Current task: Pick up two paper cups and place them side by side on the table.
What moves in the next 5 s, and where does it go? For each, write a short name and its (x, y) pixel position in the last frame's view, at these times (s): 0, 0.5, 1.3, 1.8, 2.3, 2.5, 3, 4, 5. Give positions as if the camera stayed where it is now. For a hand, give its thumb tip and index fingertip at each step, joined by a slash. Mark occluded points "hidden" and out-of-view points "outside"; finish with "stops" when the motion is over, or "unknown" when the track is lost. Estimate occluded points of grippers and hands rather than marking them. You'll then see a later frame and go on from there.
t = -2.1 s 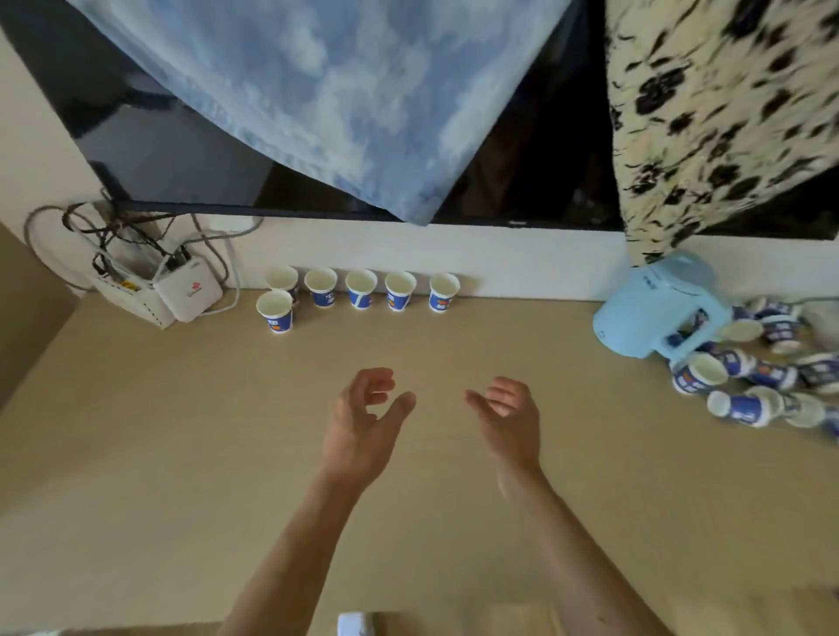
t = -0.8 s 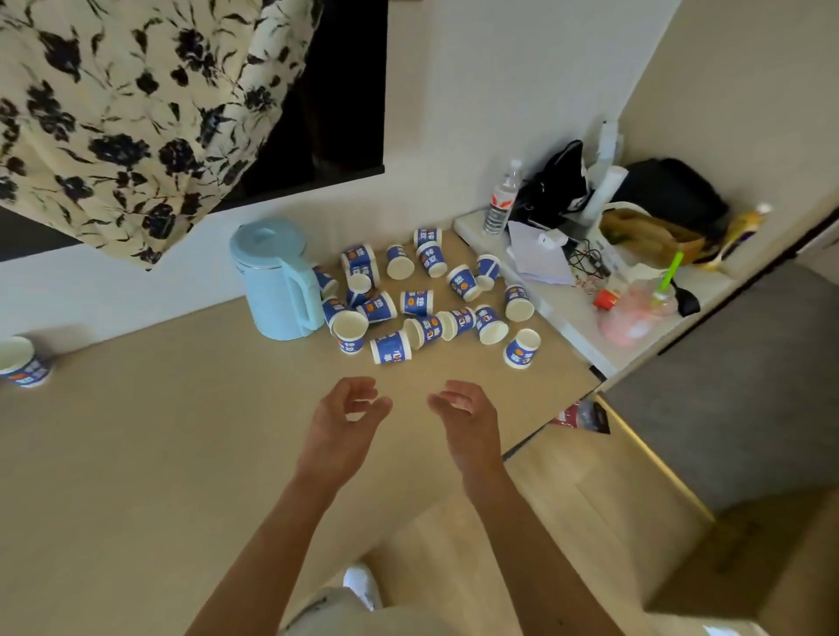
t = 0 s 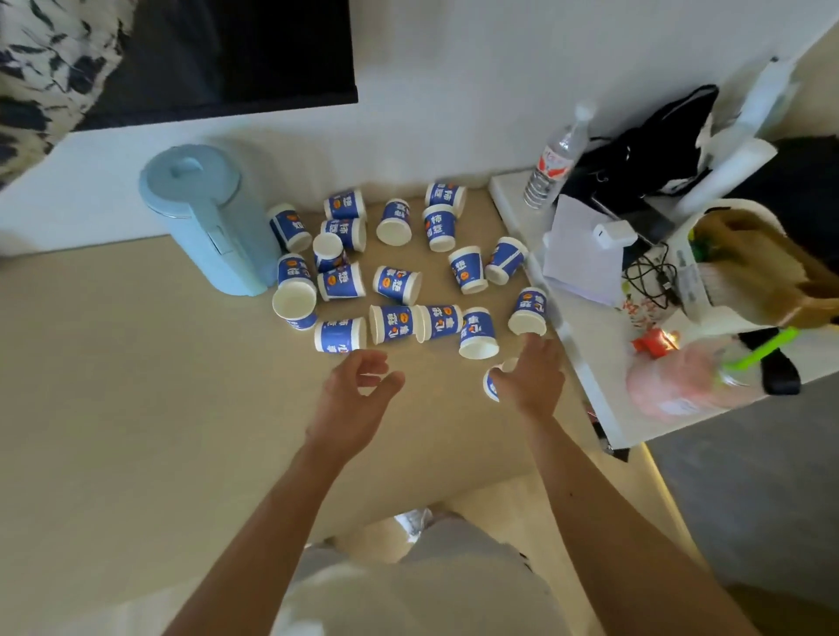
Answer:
blue and white paper cup: (498, 382) (489, 380) (415, 360) (395, 373) (362, 394) (316, 404) (26, 593) outside outside
blue and white paper cup: (478, 333) (478, 333) (478, 333) (483, 356) (442, 362) (395, 358) (154, 471) outside outside
left hand: (399, 373)/(387, 359) (433, 363)/(420, 356) (429, 344)/(419, 342) (406, 358)/(396, 358) (384, 383)/(358, 382) (343, 404)/(310, 393) (47, 619)/outside outside outside
right hand: (494, 371)/(523, 344) (491, 366)/(507, 353) (481, 334)/(479, 318) (502, 351)/(468, 333) (445, 392)/(439, 348) (391, 385)/(394, 348) (140, 519)/(161, 445) outside outside

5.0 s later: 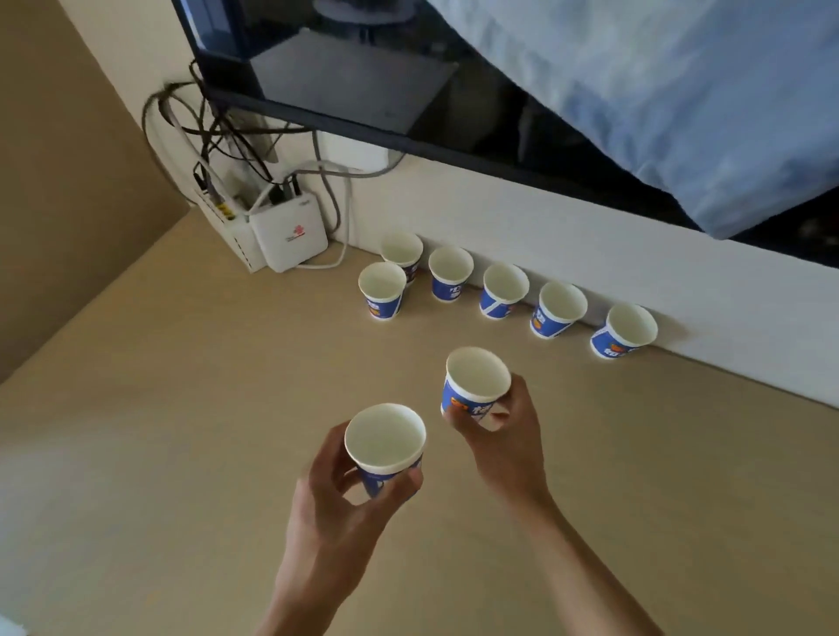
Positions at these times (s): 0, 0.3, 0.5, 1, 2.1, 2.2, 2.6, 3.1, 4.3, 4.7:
blue and white paper cup: (385, 449) (375, 415) (371, 416) (364, 418) (472, 389) (487, 376) (493, 337) (492, 326) (485, 326) (485, 326)
blue and white paper cup: (473, 384) (443, 335) (434, 322) (435, 307) stops
left hand: (418, 483)/(393, 429) (400, 449)/(383, 400) (394, 452)/(382, 401) (386, 458)/(377, 402) (482, 426)/(467, 364) (479, 430)/(456, 362) (461, 434)/(444, 382) (451, 436)/(437, 387) outside unknown
right hand: (446, 409)/(477, 374) (422, 353)/(449, 326) (418, 342)/(443, 319) (417, 328)/(445, 303) (460, 418)/(476, 366) (470, 404)/(491, 359) (473, 357)/(500, 329) (471, 347)/(499, 326) outside unknown

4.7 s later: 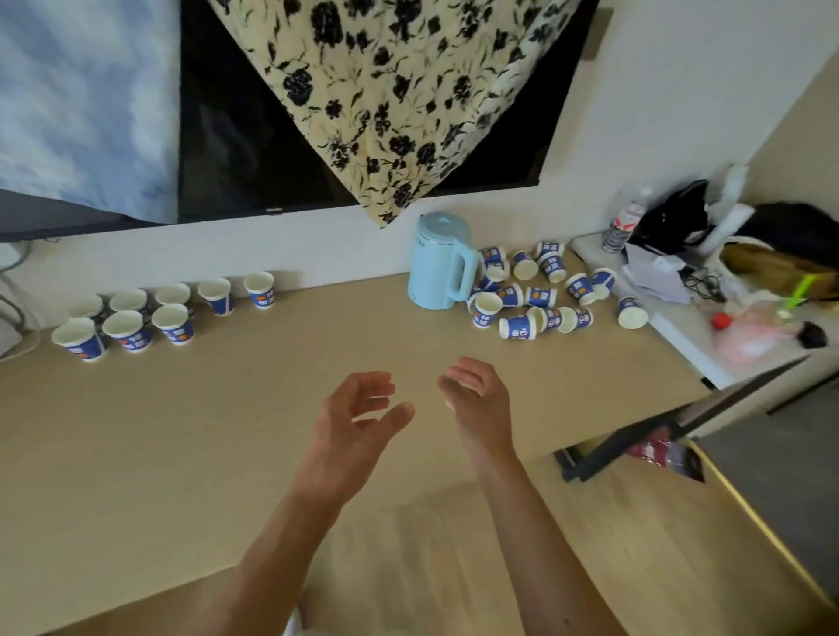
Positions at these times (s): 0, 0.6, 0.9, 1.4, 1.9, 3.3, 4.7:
blue and white paper cup: (575, 319) (575, 319) (575, 319) (575, 319) (570, 322) (565, 321) (468, 419)
blue and white paper cup: (545, 319) (545, 319) (545, 319) (545, 319) (545, 319) (544, 320) (484, 352)
left hand: (409, 405)/(393, 379) (574, 375)/(561, 355) (601, 328)/(586, 315) (598, 297)/(579, 296) (597, 297)/(579, 299) (580, 319)/(558, 319) (490, 410)/(460, 410)
right hand: (438, 380)/(453, 364) (587, 374)/(593, 366) (609, 340)/(614, 332) (591, 311)/(592, 298) (579, 334)/(566, 303) (553, 333)/(540, 309) (477, 374)/(473, 340)

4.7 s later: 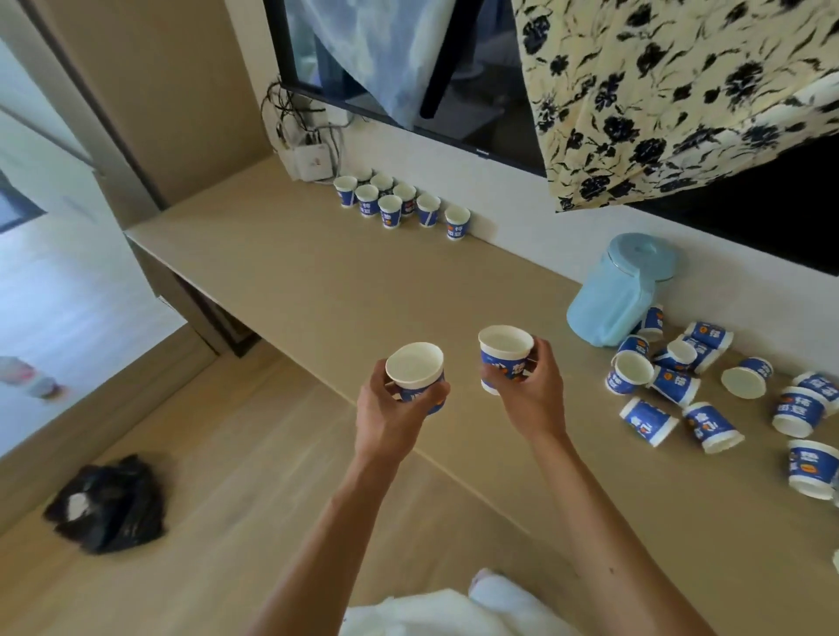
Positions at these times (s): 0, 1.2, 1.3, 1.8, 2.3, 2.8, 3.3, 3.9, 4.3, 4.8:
blue and white paper cup: (417, 375) (311, 224) (318, 223) (340, 222) (347, 230) (349, 228) (356, 225) (409, 232) (438, 233) (443, 234)
blue and white paper cup: (505, 357) (380, 242) (380, 243) (392, 229) (410, 224) stops
left hand: (441, 389)/(419, 365) (322, 237)/(315, 225) (328, 239)/(322, 224) (346, 235)/(348, 222) (351, 245)/(356, 232) (353, 244)/(360, 233) (360, 241)/(364, 227) (382, 240)/(392, 224) (377, 246)/(386, 236) (375, 247)/(384, 237)
right hand: (482, 369)/(511, 343) (366, 251)/(388, 238) (367, 252)/(390, 240) (380, 237)/(402, 226) (400, 231)/(418, 223) (404, 230)/(423, 221) (401, 246)/(418, 228) (402, 247)/(419, 232) (429, 245)/(449, 235) (433, 248)/(454, 237)

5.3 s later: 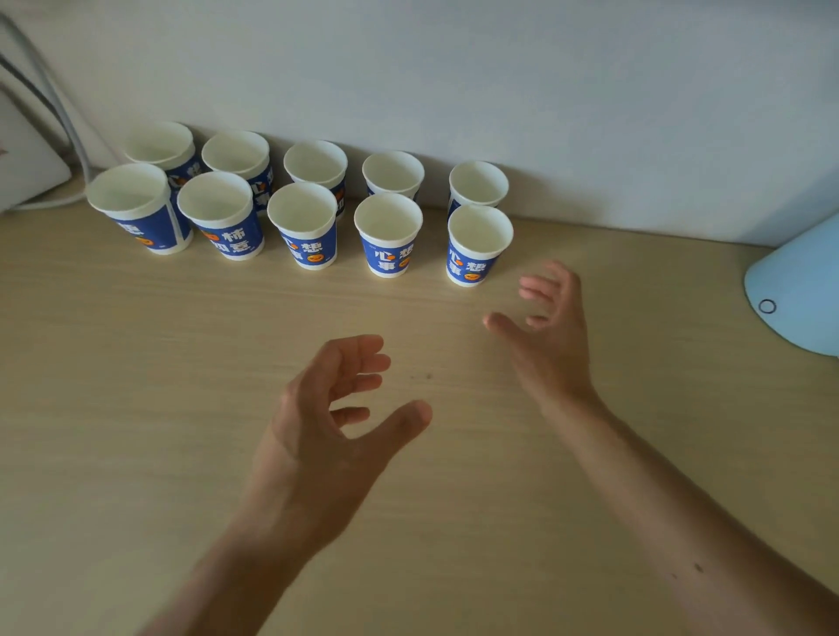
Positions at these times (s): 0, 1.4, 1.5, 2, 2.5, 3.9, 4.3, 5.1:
right hand: (485, 317)/(539, 265) outside unknown

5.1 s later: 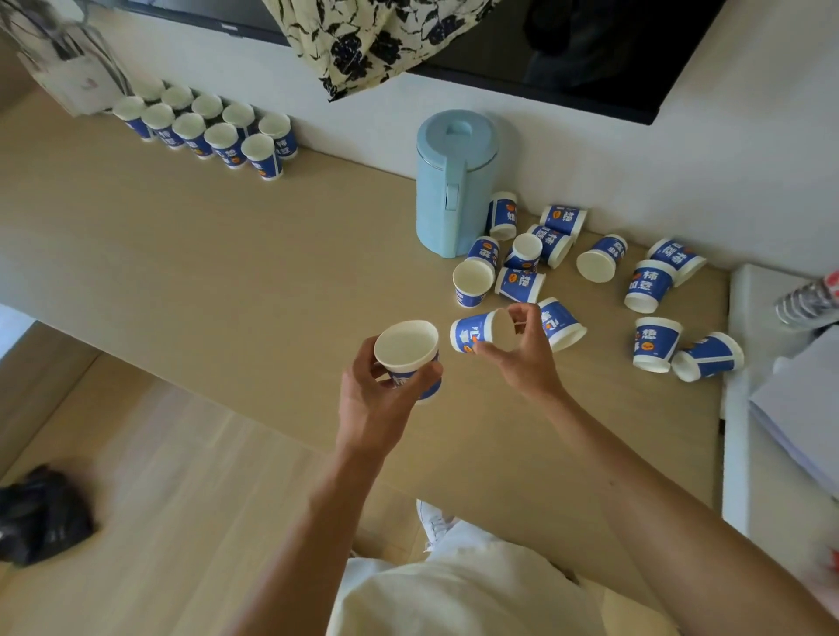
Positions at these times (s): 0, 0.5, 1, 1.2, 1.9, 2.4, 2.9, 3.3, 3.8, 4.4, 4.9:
blue and white paper cup: (410, 358) (284, 332) (44, 314) outside outside (4, 155) (85, 161) (113, 142) (119, 135) stops
blue and white paper cup: (482, 332) (335, 317) (91, 300) (39, 286) (30, 170) (47, 181) (114, 185) (130, 188) (133, 187) (135, 183) (153, 147)
left hand: (438, 366)/(413, 339) (274, 340)/(258, 311) (2, 320)/outside outside outside outside (80, 167)/(70, 141) (111, 150)/(103, 128) (125, 149)/(114, 123) (120, 157)/(103, 126) (91, 195)/(83, 162)
right hand: (475, 344)/(502, 314) (317, 329)/(338, 282) (51, 313)/(89, 269) outside/(35, 265) outside/(37, 155) (12, 182)/(59, 169) (91, 196)/(117, 173) (108, 199)/(134, 176) (111, 198)/(136, 174) (113, 194)/(137, 170) (130, 153)/(154, 135)

